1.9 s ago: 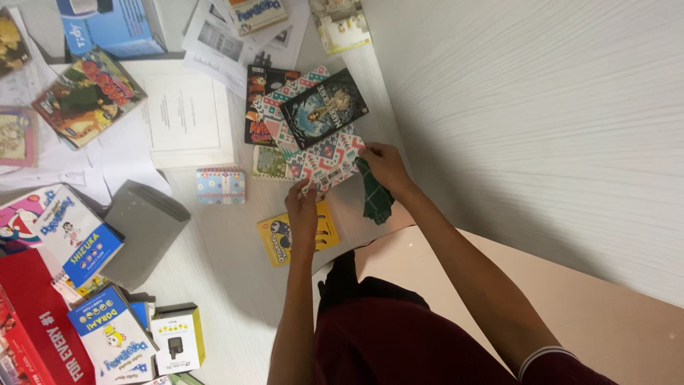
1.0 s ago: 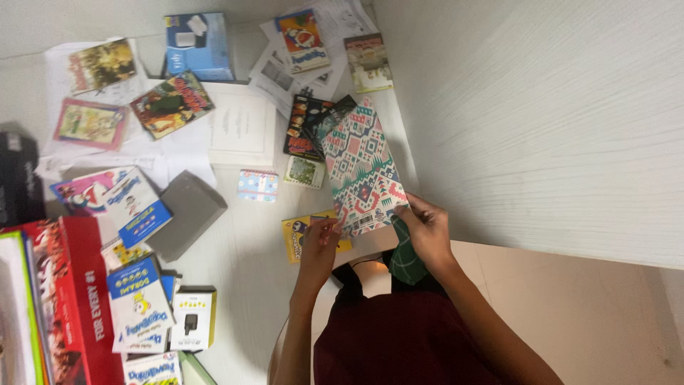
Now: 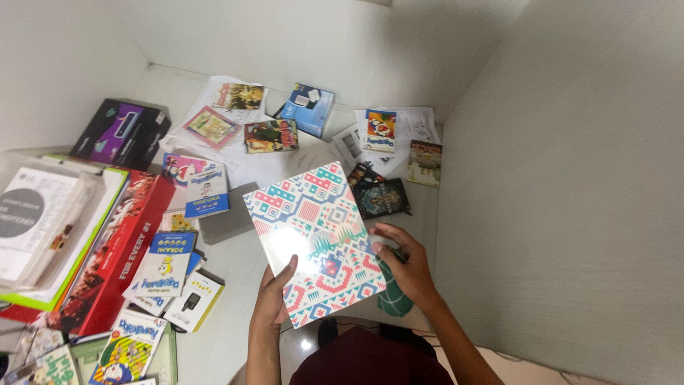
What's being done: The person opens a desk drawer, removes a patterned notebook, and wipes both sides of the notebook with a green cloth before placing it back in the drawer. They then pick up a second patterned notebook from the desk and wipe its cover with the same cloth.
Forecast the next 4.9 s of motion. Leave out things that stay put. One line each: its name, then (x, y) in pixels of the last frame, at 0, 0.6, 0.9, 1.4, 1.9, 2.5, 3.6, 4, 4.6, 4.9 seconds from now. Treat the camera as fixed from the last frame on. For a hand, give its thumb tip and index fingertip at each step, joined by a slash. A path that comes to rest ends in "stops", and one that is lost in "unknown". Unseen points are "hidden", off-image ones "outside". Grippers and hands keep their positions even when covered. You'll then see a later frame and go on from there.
patterned batik notebook: (315, 244) (290, 259) (276, 272) (284, 279) (297, 277) (318, 282) (324, 267) (326, 278) (324, 293) (319, 288)
green plaid cloth: (392, 289) (367, 291) (359, 292) (346, 292) (298, 301) (307, 306) (293, 281) (304, 281) (320, 260) (330, 264)
left hand: (295, 260)/(298, 247) (275, 276)/(259, 257) (259, 292)/(244, 275) (271, 299)/(258, 280) (284, 306)/(271, 277) (282, 308)/(281, 277) (290, 305)/(288, 295) (313, 294)/(302, 272) (354, 280)/(331, 239) (365, 283)/(352, 241)
right hand: (376, 246)/(376, 225) (339, 260)/(337, 246) (337, 257)/(336, 242) (348, 272)/(344, 260) (299, 276)/(298, 262) (338, 269)/(362, 226) (326, 284)/(331, 277) (338, 286)/(336, 285) (360, 273)/(354, 238) (381, 267)/(362, 266)

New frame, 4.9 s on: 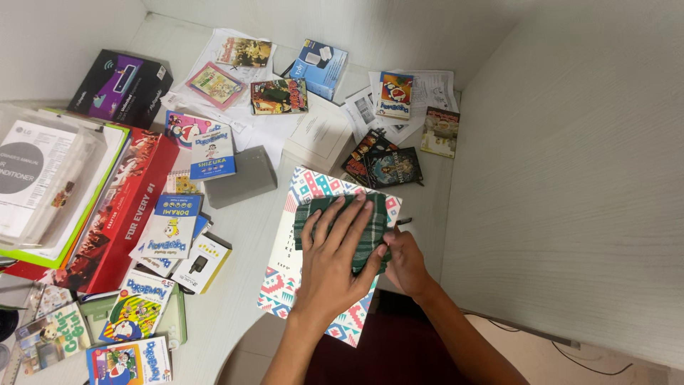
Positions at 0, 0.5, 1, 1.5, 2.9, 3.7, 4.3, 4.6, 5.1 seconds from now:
patterned batik notebook: (329, 255) (326, 243) (324, 233) (342, 241) (370, 280) outside outside outside outside
green plaid cloth: (344, 229) (346, 235) (350, 234) (313, 222) (349, 260) outside outside outside outside
left hand: (381, 249)/(369, 206) (385, 257)/(380, 221) (376, 251)/(371, 220) (328, 228)/(311, 198) (366, 271)/(365, 249) outside outside outside outside
right hand: (393, 235)/(374, 234) (404, 212)/(360, 215) (389, 217)/(355, 215) (398, 219)/(362, 223) (420, 283)/(395, 262) outside/(399, 384) outside outside outside

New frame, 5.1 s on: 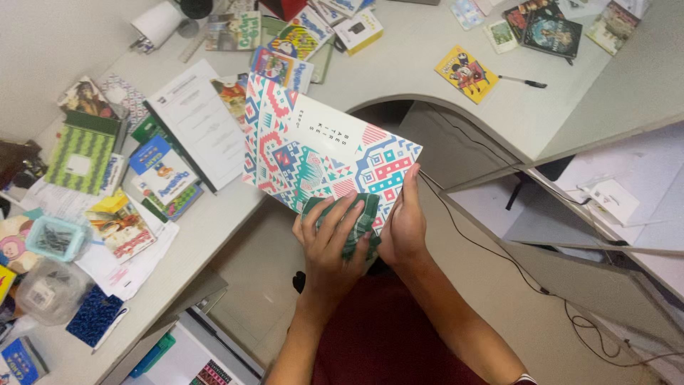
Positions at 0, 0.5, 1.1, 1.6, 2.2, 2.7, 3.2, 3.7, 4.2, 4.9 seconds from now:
patterned batik notebook: (327, 163) (193, 255) (247, 196) (329, 206) (383, 191) (418, 173) (419, 198) (428, 194) (432, 195) (440, 197)
green plaid cloth: (344, 222) (212, 228) (284, 243) (326, 198) (428, 208) (426, 194) (464, 188) (414, 178) (442, 189) (385, 193)
left hand: (368, 229)/(361, 203) (249, 226)/(229, 198) (314, 248)/(301, 226) (356, 194)/(333, 170) (454, 213)/(449, 186) (447, 197)/(440, 169) (493, 191)/(491, 161) (439, 179)/(428, 152) (462, 194)/(458, 165) (404, 195)/(383, 174)
right hand: (417, 167)/(379, 155) (272, 212)/(240, 217) (338, 170)/(298, 168) (415, 162)/(370, 169) (469, 152)/(428, 158) (512, 152)/(466, 142) (507, 159)/(468, 162) (523, 155)/(477, 158) (519, 147)/(473, 148) (526, 142)/(481, 141)

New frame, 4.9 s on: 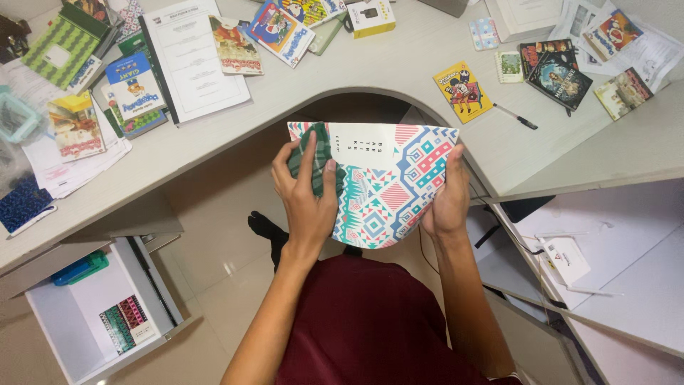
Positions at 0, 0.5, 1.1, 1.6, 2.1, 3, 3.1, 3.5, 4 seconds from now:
patterned batik notebook: (369, 182) (354, 180) (344, 219) (315, 180) (323, 177) (311, 171) (300, 179) (270, 179) (208, 144)
green plaid cloth: (312, 158) (368, 189) (357, 231) (321, 179) (339, 170) (331, 179) (337, 179) (332, 160) (252, 112)
left hand: (330, 166)/(316, 138) (366, 192)/(373, 155) (350, 221)/(353, 199) (309, 171)/(309, 172) (303, 176)/(317, 160) (300, 200)/(304, 178) (308, 210)/(302, 189) (263, 210)/(254, 190) (196, 169)/(197, 160)
right hand: (463, 150)/(425, 138) (445, 144)/(406, 141) (383, 159)/(370, 184) (325, 191)/(324, 173) (316, 197)/(340, 148) (315, 210)/(312, 172) (322, 198)/(322, 164) (321, 163)/(321, 143) (238, 132)/(251, 103)

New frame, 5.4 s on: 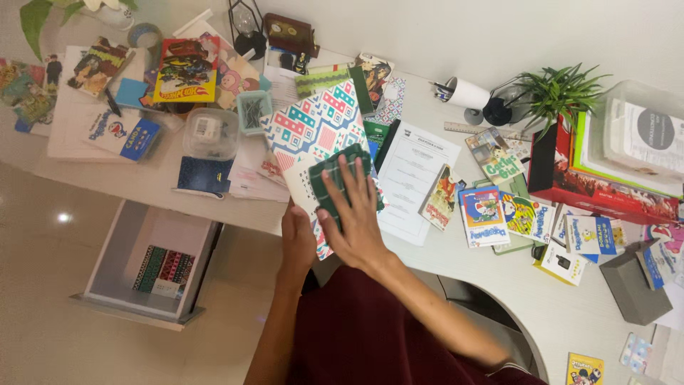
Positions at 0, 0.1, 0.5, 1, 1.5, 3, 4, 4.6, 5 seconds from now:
patterned batik notebook: (323, 166) (321, 163) (326, 163) (308, 192) (283, 197) (356, 243) (495, 348) (517, 370) (525, 346)
green plaid cloth: (344, 182) (334, 192) (326, 196) (307, 204) (279, 209) (410, 267) outside outside outside
left hand: (295, 205)/(312, 191) (281, 202)/(316, 191) (267, 212)/(306, 188) (256, 228)/(292, 197) (231, 242)/(265, 204) (347, 282)/(344, 262) (471, 382)/(468, 363) outside/(489, 380) (479, 379)/(483, 354)
right hand: (323, 209)/(326, 172) (314, 224)/(311, 189) (308, 230)/(299, 203) (291, 234)/(281, 206) (263, 237)/(244, 214) (384, 274)/(413, 239) outside outside outside

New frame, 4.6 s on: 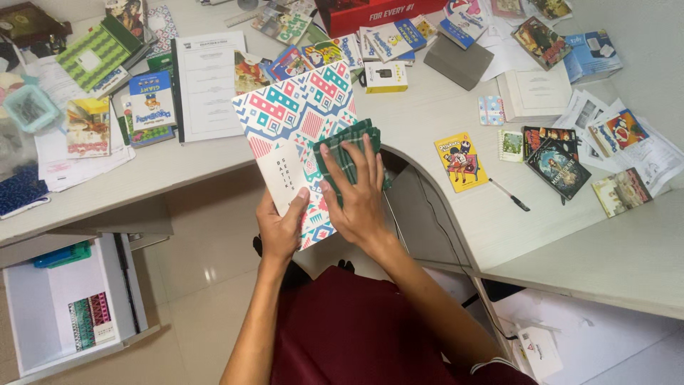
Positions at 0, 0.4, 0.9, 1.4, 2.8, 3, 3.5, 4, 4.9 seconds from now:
patterned batik notebook: (306, 152) (291, 126) (289, 126) (310, 127) (314, 149) (320, 167) (307, 169) (325, 186) (345, 201)
green plaid cloth: (351, 158) (323, 188) (335, 171) (351, 188) (378, 184) (382, 168) (369, 182) (380, 184) (379, 136)
left hand: (301, 191)/(299, 178) (257, 171)/(281, 161) (262, 171)/(281, 156) (278, 164)/(297, 149) (302, 178)/(299, 159) (306, 193)/(300, 174) (299, 202)/(293, 197) (307, 216)/(306, 211) (332, 218)/(329, 194)
right hand: (323, 187)/(322, 152) (299, 223)/(285, 202) (316, 201)/(301, 177) (336, 215)/(317, 206) (384, 170)/(374, 151) (384, 155)/(374, 138) (366, 176)/(365, 155) (382, 172)/(375, 154) (358, 164)/(342, 136)

